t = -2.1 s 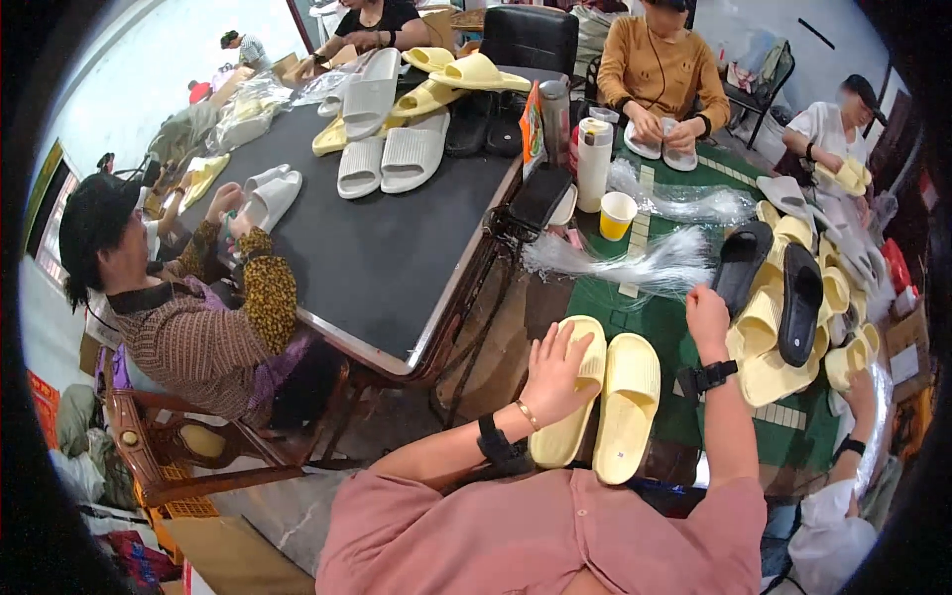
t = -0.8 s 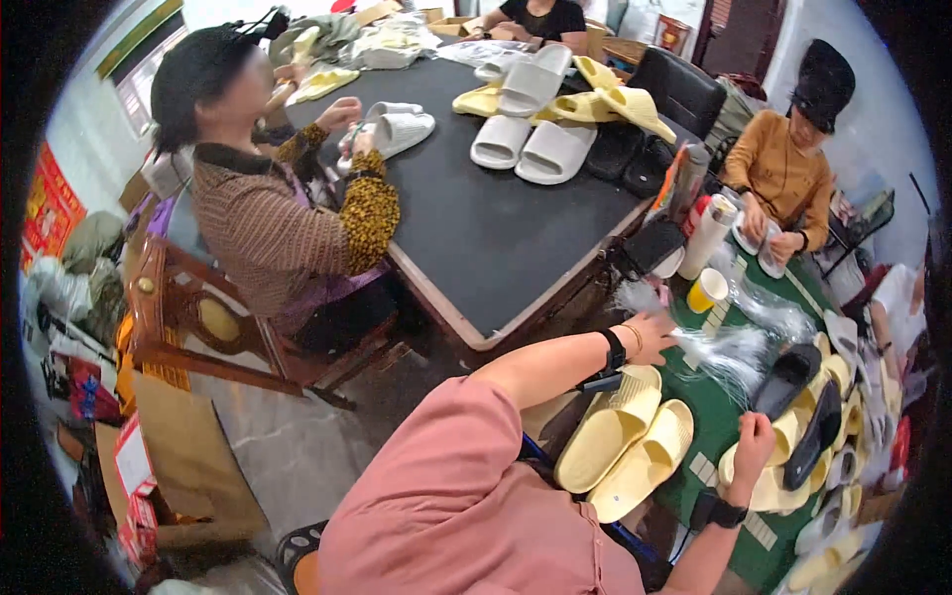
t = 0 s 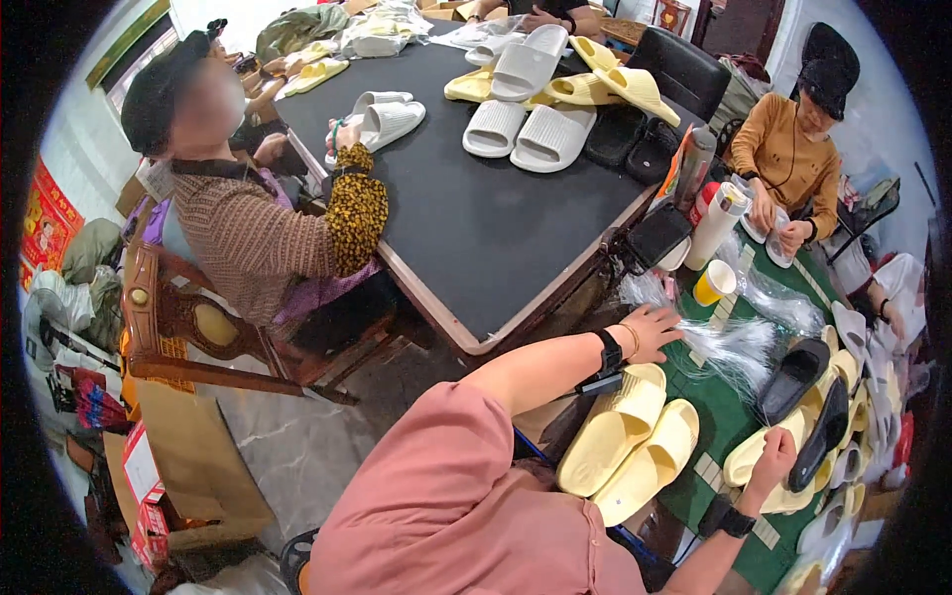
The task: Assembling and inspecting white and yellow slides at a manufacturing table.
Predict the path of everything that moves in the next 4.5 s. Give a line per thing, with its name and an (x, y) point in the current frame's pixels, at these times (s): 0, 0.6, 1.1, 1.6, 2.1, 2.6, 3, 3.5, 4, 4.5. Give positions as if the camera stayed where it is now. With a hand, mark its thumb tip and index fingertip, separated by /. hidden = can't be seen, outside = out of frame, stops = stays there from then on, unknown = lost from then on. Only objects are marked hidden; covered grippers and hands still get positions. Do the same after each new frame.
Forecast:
clear plastic tie: (762, 411) (771, 432) (731, 440) (674, 445) (651, 467) (649, 476) (608, 505) (623, 474) (622, 461) (631, 448)
left hand: (660, 360)/(682, 332) (661, 362)/(682, 334) (652, 350)/(672, 322) (662, 418)/(661, 416) (628, 445)/(640, 441) (632, 458)/(637, 457) (571, 499)/(578, 499) (582, 474)/(581, 474) (592, 439)/(596, 440) (600, 441)/(610, 438)
right hand: (778, 428)/(770, 442) (787, 449)/(780, 460) (833, 506)/(823, 508) (670, 483)/(674, 484) (660, 492)/(663, 493) (648, 494)/(652, 497) (632, 508)/(633, 509) (650, 484)/(665, 464) (641, 489)/(669, 467) (633, 495)/(659, 472)

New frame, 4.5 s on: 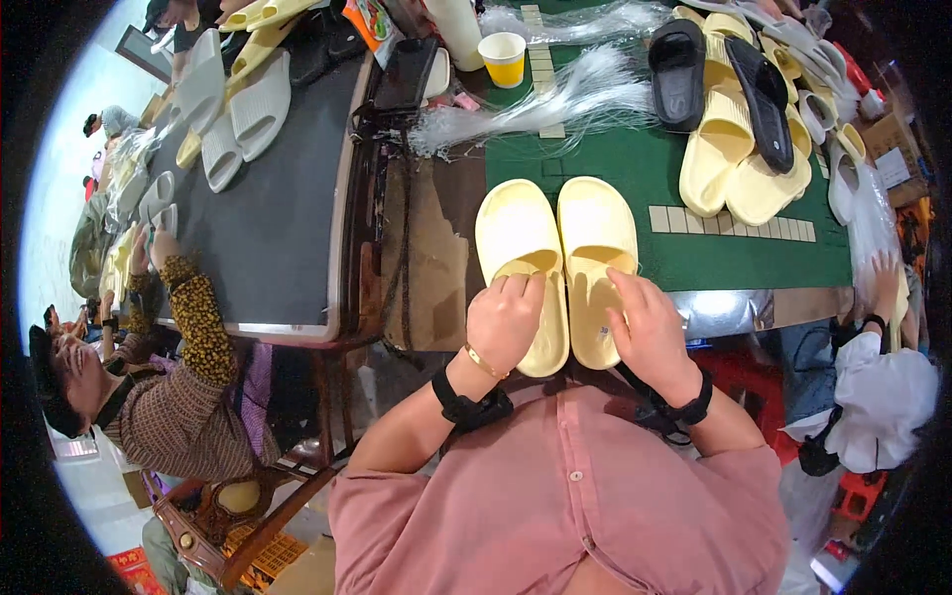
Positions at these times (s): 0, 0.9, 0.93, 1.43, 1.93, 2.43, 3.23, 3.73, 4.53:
clear plastic tie: (565, 272) (564, 272) (565, 271) (566, 272) hidden hidden (560, 185) (562, 190) (562, 194)
left hand: (531, 292)/(537, 282) (543, 289)/(549, 277) (543, 289)/(548, 277) (536, 297)/(550, 277) (479, 204)/(467, 203) (492, 186)/(493, 188) (545, 184)/(547, 184) (548, 192)/(549, 191) (548, 195)/(551, 193)
right hand: (616, 312)/(618, 270) (604, 296)/(598, 263) (602, 297)/(597, 264) (606, 293)/(595, 260) (576, 180)/(573, 166) (572, 159)/(575, 160) (582, 189)/(576, 184) stops

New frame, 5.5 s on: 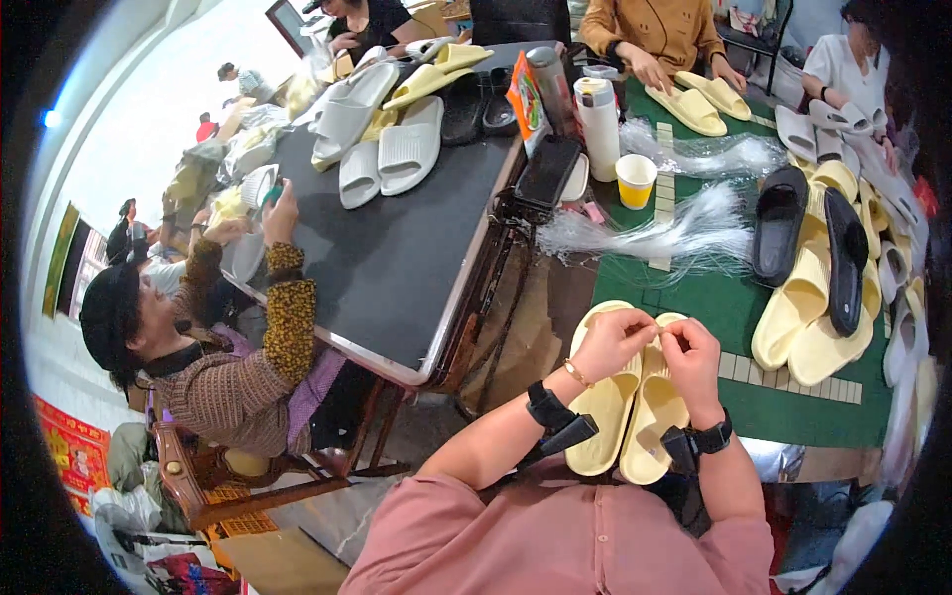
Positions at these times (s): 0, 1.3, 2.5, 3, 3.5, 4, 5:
yellow slide: (657, 402) (657, 402) (657, 402) (657, 402) (657, 402) (665, 391) (665, 374)
white slide: hidden hidden hidden hidden (239, 170) (239, 170) (409, 183)
white slide: hidden hidden hidden hidden (222, 197) (222, 197) (345, 210)
left hand: (654, 331)/(652, 329) (656, 339)/(656, 332) (636, 341)/(634, 337) (645, 341)/(642, 336) (479, 199)/(477, 190) (425, 188)/(399, 178) (388, 204)/(397, 212)
right hand: (668, 335)/(668, 335) (669, 336)/(670, 338) (648, 346)/(652, 342) (657, 346)/(662, 338) (674, 361)/(675, 353) (630, 423)/(641, 382) (628, 378)/(646, 356)

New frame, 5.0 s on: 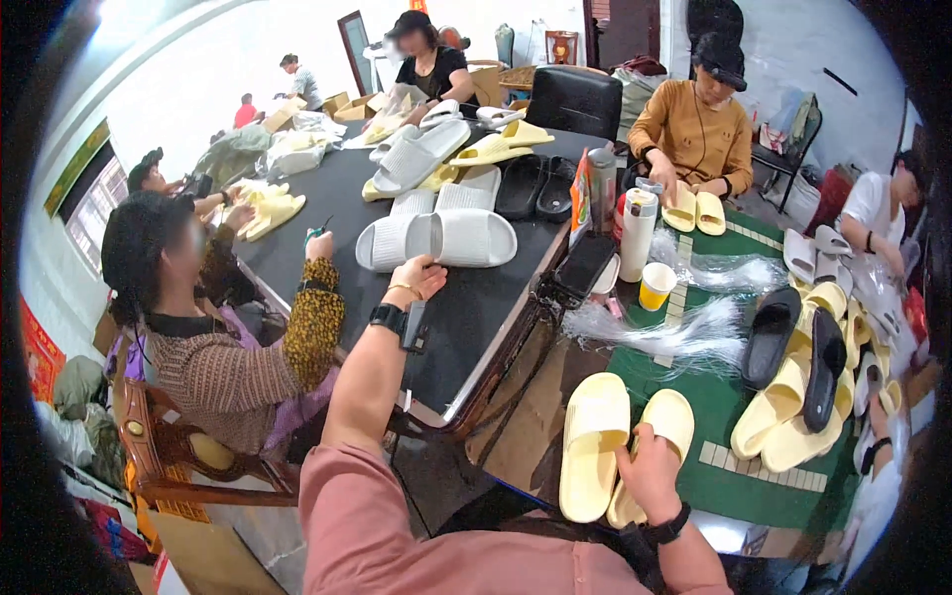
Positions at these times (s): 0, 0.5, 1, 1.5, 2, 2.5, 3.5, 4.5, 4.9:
yellow slide: (593, 445) (689, 408) (838, 321) hidden hidden hidden hidden hidden hidden
yellow slide: (653, 451) (740, 422) (851, 323) hidden hidden hidden hidden hidden hidden
white slide: (461, 238) (452, 237) (424, 235) (597, 320) (680, 444) (689, 457) (660, 471) (639, 482) (640, 478)
white slide: (396, 244) (397, 247) (362, 254) (578, 424) (580, 482) (584, 491) (606, 447) (581, 465) (586, 463)
left hand: (430, 250)/(435, 261) (407, 244)/(415, 251) (395, 240)/(413, 248) (541, 391)/(533, 380) (624, 450)/(606, 397) (625, 458)/(611, 397) (576, 450)/(594, 402) (633, 476)/(652, 429) (636, 468)/(652, 432)
right hand: (620, 451)/(639, 433) (705, 422)/(720, 414) (797, 370)/(817, 344) (718, 418)/(729, 373) (744, 415)/(740, 403) (757, 427)/(756, 413) (683, 449)/(696, 431) (702, 369)/(706, 355) (706, 367)/(708, 367)

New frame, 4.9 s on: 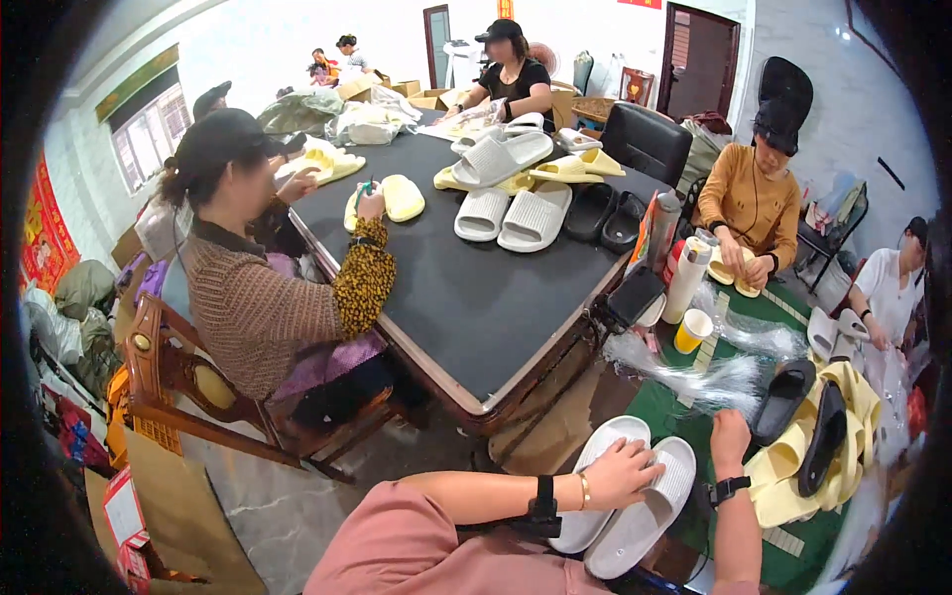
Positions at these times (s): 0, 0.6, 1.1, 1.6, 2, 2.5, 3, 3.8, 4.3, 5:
clear plastic tie: (717, 408) (718, 409) (743, 415) (804, 428) (786, 448) (665, 492) (627, 519) (612, 501) (617, 500) hidden
left hand: (639, 498)/(662, 467) (647, 403)/(664, 376) (646, 401)/(660, 376) (636, 400)/(649, 374) (647, 408)/(668, 385) (617, 419)/(623, 439) (559, 547)/(521, 567) (584, 492)/(552, 494) (575, 503)/(585, 501) (597, 405)/(582, 399)
right hand: (718, 419)/(720, 419) (727, 422)/(729, 422) (759, 431)/(760, 436) (843, 445)/(836, 443) (809, 469)/(809, 465) (643, 536)/(648, 530) (612, 562)/(618, 558) (613, 552)/(621, 544) (630, 530)/(637, 514) (684, 476)/(689, 467)

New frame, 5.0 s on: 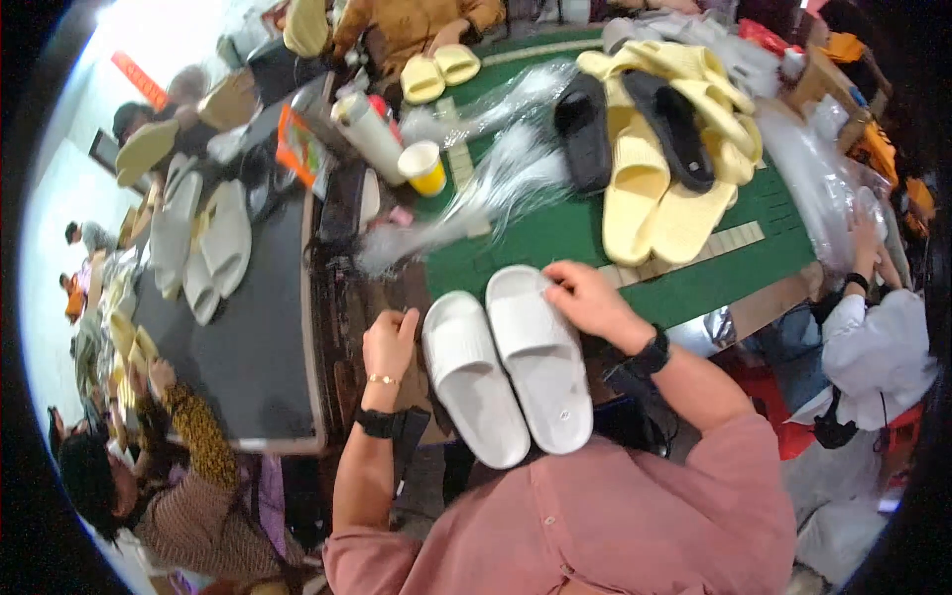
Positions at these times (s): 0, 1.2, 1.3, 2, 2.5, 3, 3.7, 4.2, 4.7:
clear plastic tie: hidden (484, 294) (485, 294) (486, 293) (486, 294) (486, 296) (474, 301) (493, 292) (502, 286)
left hand: (413, 314)/(401, 320) (479, 295)/(480, 292) (479, 295)/(480, 293) (478, 295)/(480, 292) (478, 298)/(480, 294) (479, 299)/(481, 296) (470, 312)/(469, 308) (489, 298)/(482, 294) (505, 295)/(496, 297)
right hand: (548, 291)/(547, 275) (498, 292)/(497, 288) stops

